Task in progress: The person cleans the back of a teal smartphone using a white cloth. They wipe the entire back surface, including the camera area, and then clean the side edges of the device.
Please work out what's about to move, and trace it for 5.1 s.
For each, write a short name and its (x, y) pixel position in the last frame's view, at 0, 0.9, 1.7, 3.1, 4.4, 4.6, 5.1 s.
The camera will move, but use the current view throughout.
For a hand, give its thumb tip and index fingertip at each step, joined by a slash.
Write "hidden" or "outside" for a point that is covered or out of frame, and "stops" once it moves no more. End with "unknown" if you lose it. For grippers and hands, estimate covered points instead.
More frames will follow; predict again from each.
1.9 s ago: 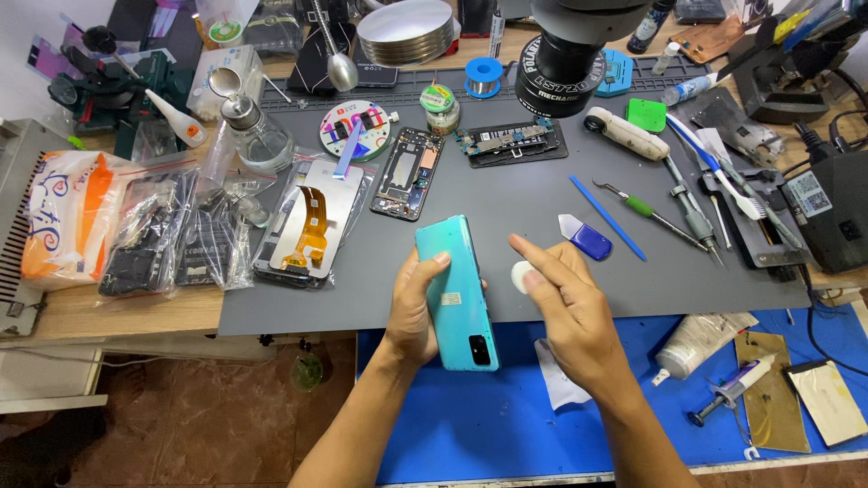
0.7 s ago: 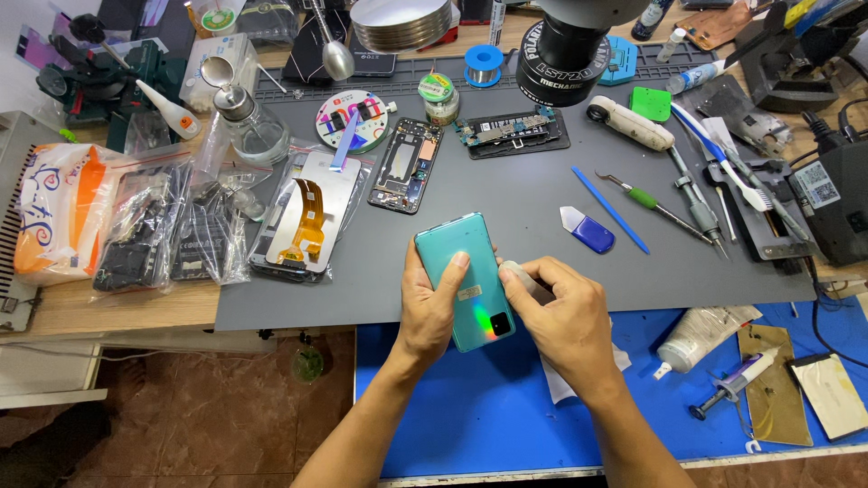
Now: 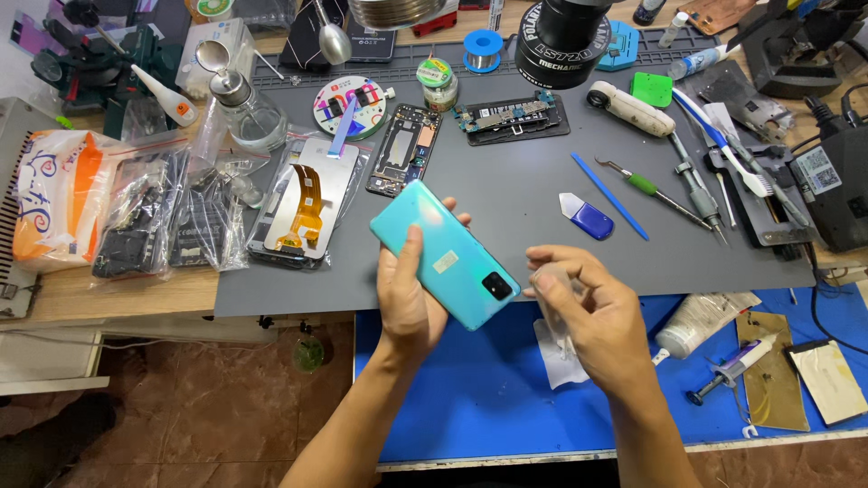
teal smartphone: (443, 256) (454, 271) (464, 230) (462, 231) (455, 239) stops
flat white pry tool: (555, 304) (537, 292) (521, 264) (534, 272) (530, 283) (533, 283) (533, 275)
left hand: (417, 227)/(421, 204) (464, 265)/(454, 251) (468, 243)/(454, 219) (470, 242)/(450, 223) (457, 248)/(416, 176) (454, 248)/(410, 171) (456, 251)/(420, 167)
right hand: (542, 275)/(533, 288) (518, 271)/(512, 261) (506, 241)/(511, 257) (517, 230)/(521, 240) (513, 236)/(514, 244) (516, 237)/(517, 248) (518, 221)/(523, 231)

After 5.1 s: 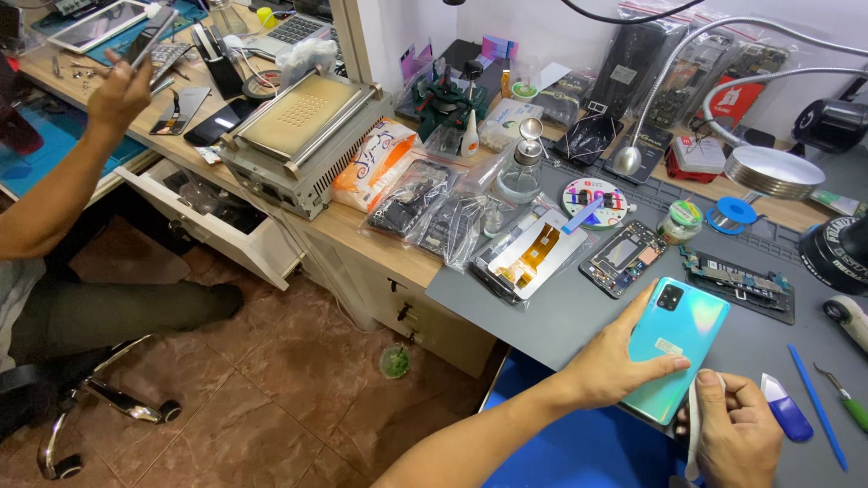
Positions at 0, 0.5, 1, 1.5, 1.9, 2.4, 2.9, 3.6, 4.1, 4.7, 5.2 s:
teal smartphone: (673, 350) (660, 342) (651, 329) (650, 332) (657, 332) (666, 330) (671, 333) (658, 334) (658, 329) (670, 334) (656, 328)
flat white pry tool: (694, 426) (682, 418) (680, 407) (684, 413) (681, 423) (686, 416) (688, 415) (688, 418) (686, 419) (678, 408) (670, 409)
left hand: (682, 361)/(660, 278) (682, 347)/(654, 276) (674, 330)/(640, 268) (668, 328)/(637, 267) (674, 331)/(640, 265) (679, 336)/(655, 264) (682, 339)/(654, 257) (663, 342)/(641, 263) (663, 331)/(647, 262) (685, 339)/(659, 268) (678, 328)/(653, 266)
right hand: (705, 370)/(701, 380) (701, 363)/(682, 379) (685, 357)/(676, 376) (685, 360)/(676, 381) (682, 372)/(674, 388) (697, 365)/(682, 380) (702, 365)/(690, 384) (702, 368)/(691, 383) (696, 374)/(687, 398) (694, 377)/(678, 390) (680, 365)/(671, 389)

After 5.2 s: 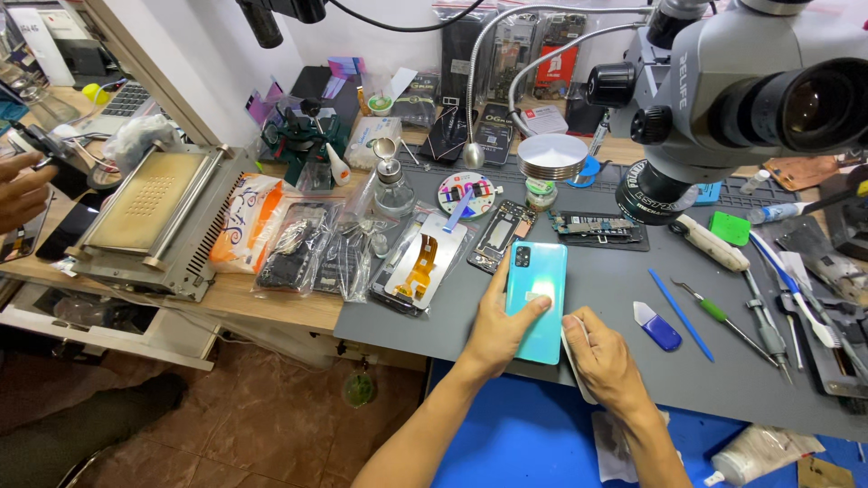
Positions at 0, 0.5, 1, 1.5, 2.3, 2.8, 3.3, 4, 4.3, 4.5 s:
flat white pry tool: (574, 361) (578, 370) (576, 361) (581, 362) (589, 359) (585, 360) (583, 354) (582, 344) stops
left hand: (547, 298)/(521, 245) (549, 299)/(520, 245) (551, 301)/(514, 246) (548, 303)/(518, 233) (543, 306)/(513, 237) (545, 303)/(514, 238) (573, 299)/(531, 240) (558, 298)/(517, 245) stops
right hand: (570, 320)/(572, 342) (569, 327)/(579, 354) (576, 317)/(572, 338) (579, 317)/(573, 331) (585, 312)/(584, 330) (579, 314)/(580, 334) (584, 312)/(575, 320) (586, 305)/(578, 322) (589, 302)/(578, 321) (590, 299)/(580, 319)

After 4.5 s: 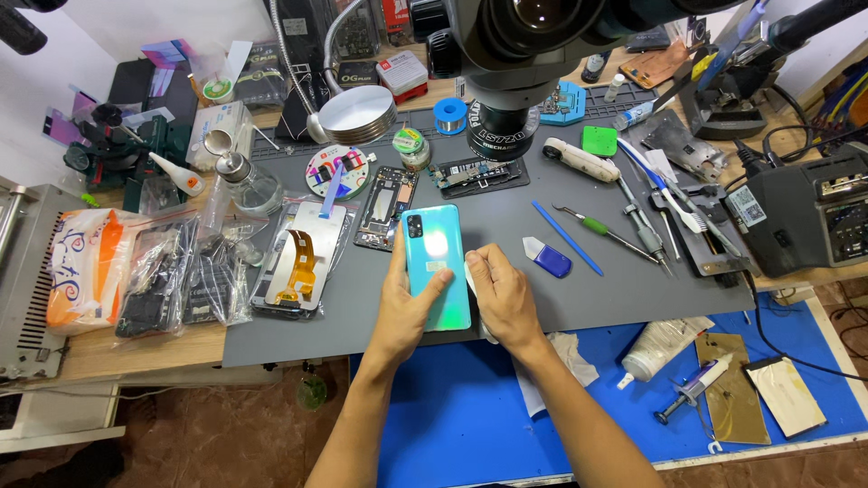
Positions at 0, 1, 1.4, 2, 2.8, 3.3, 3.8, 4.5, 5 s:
teal smartphone: (437, 267) (437, 269) (429, 268) (428, 269) (427, 264) (420, 264) stops
flat white pry tool: (476, 294) (480, 272) (481, 271) (477, 292) (477, 298) (476, 297) (474, 302) (480, 305) (483, 313)
left hand: (442, 267)/(396, 220) (449, 271)/(393, 219) (450, 268)/(391, 219) (444, 267)/(389, 217) (437, 262)/(382, 218) (428, 258)/(370, 218) (429, 260)/(364, 218) (425, 259)/(369, 215) (425, 256)/(376, 215)
right hand: (474, 254)/(473, 275) (464, 246)/(476, 260) (461, 245)/(469, 261) (460, 252)/(462, 270) (466, 251)/(469, 272) (455, 262)/(462, 278) (455, 262)/(462, 278) (461, 265)/(468, 289) (460, 273)/(471, 292)

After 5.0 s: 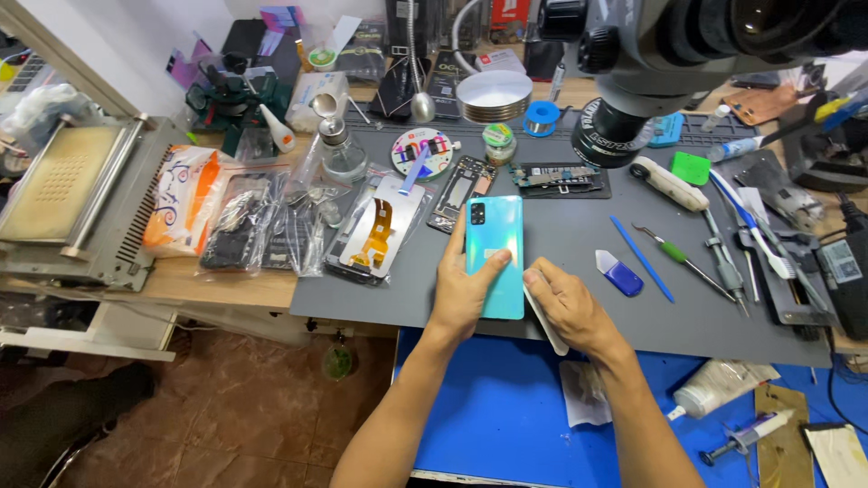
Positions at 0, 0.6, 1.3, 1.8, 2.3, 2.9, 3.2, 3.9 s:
teal smartphone: (494, 256) (492, 255) (493, 248) (485, 247) (478, 243) (485, 244) (474, 244) (474, 249)
left hand: (507, 248)/(462, 200) (504, 243)/(463, 203) (511, 232)/(459, 189) (496, 235)/(449, 203) (499, 239)/(478, 225) (508, 247)/(484, 229) (493, 241)/(471, 228) (487, 231)/(505, 228)

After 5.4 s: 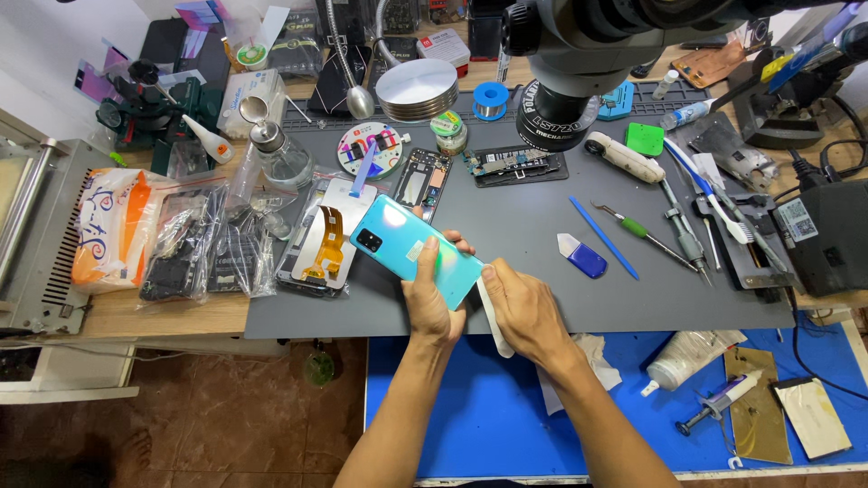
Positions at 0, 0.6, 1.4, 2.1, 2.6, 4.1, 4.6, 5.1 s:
teal smartphone: (416, 251) (421, 251) (420, 253) (416, 254) (414, 253) (417, 252) (462, 263) (478, 295)
flat white pry tool: (492, 316) (493, 292) (492, 279) (486, 294) (470, 305) (491, 308) (543, 302) (549, 295)
left hand: (433, 229)/(455, 226) (436, 233)/(433, 208) (436, 235)/(444, 214) (432, 238)/(427, 216) (425, 236)/(423, 213) (456, 249)/(418, 215) (436, 303)/(435, 235) (466, 287)/(462, 250)
right hand: (486, 266)/(497, 297) (499, 263)/(498, 295) (504, 256)/(500, 283) (490, 266)/(497, 295) (467, 285)/(488, 311) (489, 282)/(485, 295) (544, 257)/(536, 259) (527, 243)/(530, 248)

